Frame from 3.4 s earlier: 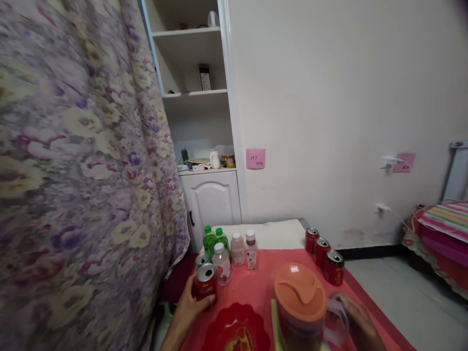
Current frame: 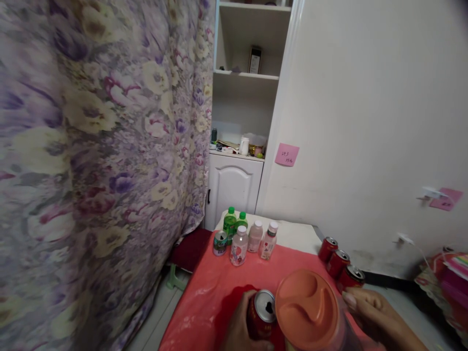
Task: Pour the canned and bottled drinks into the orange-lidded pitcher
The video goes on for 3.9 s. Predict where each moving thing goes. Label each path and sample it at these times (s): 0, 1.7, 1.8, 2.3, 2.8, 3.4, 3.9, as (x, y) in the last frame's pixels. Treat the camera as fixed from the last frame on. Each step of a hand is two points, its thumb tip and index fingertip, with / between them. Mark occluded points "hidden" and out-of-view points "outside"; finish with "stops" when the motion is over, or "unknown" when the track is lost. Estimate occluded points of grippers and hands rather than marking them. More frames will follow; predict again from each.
right hand: (346, 290)/(364, 320) (343, 286)/(365, 311) (342, 286)/(365, 311) (345, 285)/(366, 308) stops

